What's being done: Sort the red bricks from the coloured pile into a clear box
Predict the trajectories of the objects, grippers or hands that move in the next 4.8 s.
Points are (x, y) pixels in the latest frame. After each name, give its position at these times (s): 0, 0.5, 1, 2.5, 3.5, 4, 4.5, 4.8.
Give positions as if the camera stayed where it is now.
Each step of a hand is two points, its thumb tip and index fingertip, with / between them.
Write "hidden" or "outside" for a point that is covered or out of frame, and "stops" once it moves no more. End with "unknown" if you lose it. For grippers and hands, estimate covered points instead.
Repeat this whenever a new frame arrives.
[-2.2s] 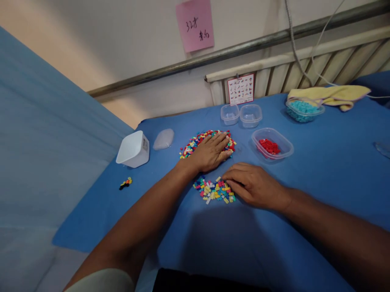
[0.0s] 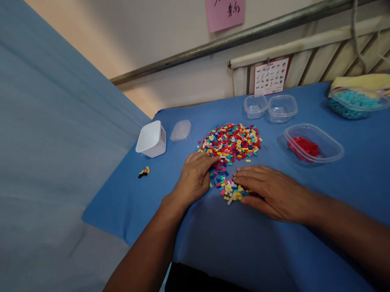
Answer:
small bunch of red bricks: hidden hidden hidden (225, 168) (225, 160) (225, 156) (305, 127) hidden
left hand: (205, 171)/(221, 161) (204, 173)/(218, 167) (213, 171)/(220, 168) (225, 171)/(227, 169) (212, 171)/(221, 170) (227, 161)/(229, 156) (299, 132)/(313, 130) (306, 130)/(325, 130)
right hand: (242, 201)/(232, 183) (243, 205)/(230, 182) (244, 198)/(236, 184) (246, 190)/(241, 185) (247, 187)/(240, 184) (254, 165)/(247, 165) (248, 167)/(244, 170) (248, 166)/(243, 169)

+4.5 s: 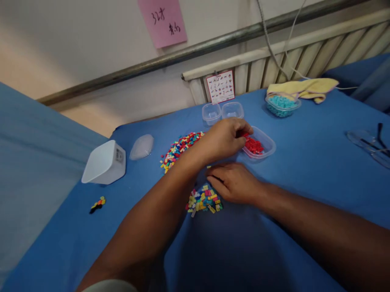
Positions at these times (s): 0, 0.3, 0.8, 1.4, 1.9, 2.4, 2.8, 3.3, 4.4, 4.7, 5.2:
left hand: (242, 140)/(252, 137) (247, 138)/(260, 135) (192, 160)/(198, 161) (181, 177)/(187, 179) (188, 176)/(190, 177) (194, 174)/(196, 175) (196, 172)/(199, 172) (186, 179)/(194, 177) (199, 172)/(199, 173) (200, 171)/(200, 171) (198, 173)/(200, 171)

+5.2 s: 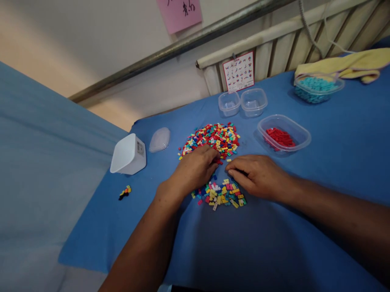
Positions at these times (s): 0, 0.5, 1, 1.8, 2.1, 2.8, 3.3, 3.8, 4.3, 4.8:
small bunch of red bricks: (218, 161) (223, 165) (223, 164) (253, 135) (289, 135) hidden hidden hidden hidden hidden
left hand: (216, 164)/(218, 162) (222, 167)/(224, 169) (221, 170)/(223, 170) (248, 142)/(253, 140) (283, 134)/(296, 136) (224, 132)/(231, 132) (191, 173)/(195, 174) (190, 167)/(195, 163) (195, 168)/(199, 166) (192, 171)/(196, 169)
right hand: (230, 172)/(227, 174) (230, 173)/(228, 176) (231, 176)/(228, 180) (228, 173)/(231, 178) (228, 173)/(228, 176) (229, 177)/(226, 179) (231, 179)/(227, 180) stops

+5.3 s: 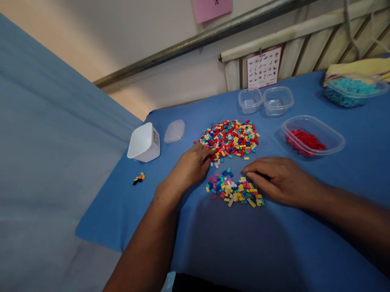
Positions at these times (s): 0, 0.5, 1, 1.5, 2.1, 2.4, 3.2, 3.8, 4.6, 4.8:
left hand: (211, 159)/(215, 159) (210, 163)/(217, 164) (214, 164)/(219, 165) (215, 164)/(222, 163) (219, 168)/(225, 169) (220, 170)/(229, 171) (224, 169)/(228, 172) (225, 157)/(225, 156) (299, 127)/(314, 126) (249, 127)/(254, 128)

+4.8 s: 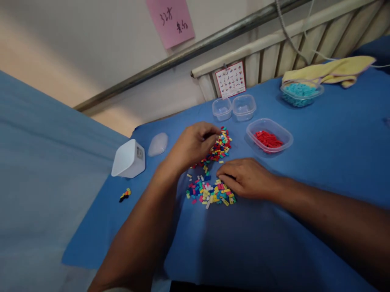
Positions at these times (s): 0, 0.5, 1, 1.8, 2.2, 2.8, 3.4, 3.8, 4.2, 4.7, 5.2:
left hand: (215, 138)/(221, 137) (195, 166)/(199, 165) (193, 171)/(201, 168) (194, 169)/(206, 166) (193, 172)/(208, 166) (190, 169)/(204, 161) (185, 167)/(194, 163) (190, 172)/(196, 172) (200, 173)/(204, 174) (208, 164)/(211, 165) (209, 163)/(213, 163)
right hand: (220, 177)/(219, 180) (222, 179)/(219, 182) (222, 180)/(219, 182) (221, 180)/(219, 182) (222, 178)/(215, 175) (222, 178)/(211, 169) (224, 185)/(208, 179) (223, 181)/(214, 179) (222, 181)/(216, 181) stops

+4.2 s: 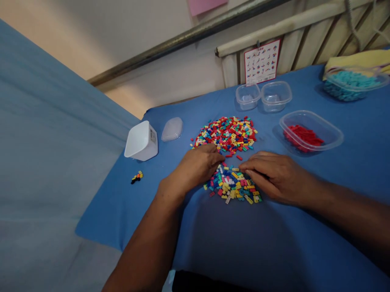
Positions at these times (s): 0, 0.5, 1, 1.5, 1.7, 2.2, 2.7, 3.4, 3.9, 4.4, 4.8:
left hand: (219, 162)/(222, 164) (228, 154)/(230, 155) (230, 152)/(234, 153) (304, 126)/(314, 127) (283, 129)/(289, 132) (244, 148)/(247, 151) (278, 120)/(283, 120) (225, 152)/(228, 155) (219, 150)/(232, 143) (219, 156)/(235, 148) (218, 159)/(232, 158)
right hand: (247, 174)/(239, 173) (246, 179)/(239, 177) (245, 176)/(238, 176) (243, 173)/(243, 177) (243, 175)/(238, 175) (243, 181)/(238, 183) (244, 180)/(238, 182) (245, 180)/(240, 182) (245, 182)/(242, 184) (245, 182)/(241, 183) (249, 174)/(232, 158)

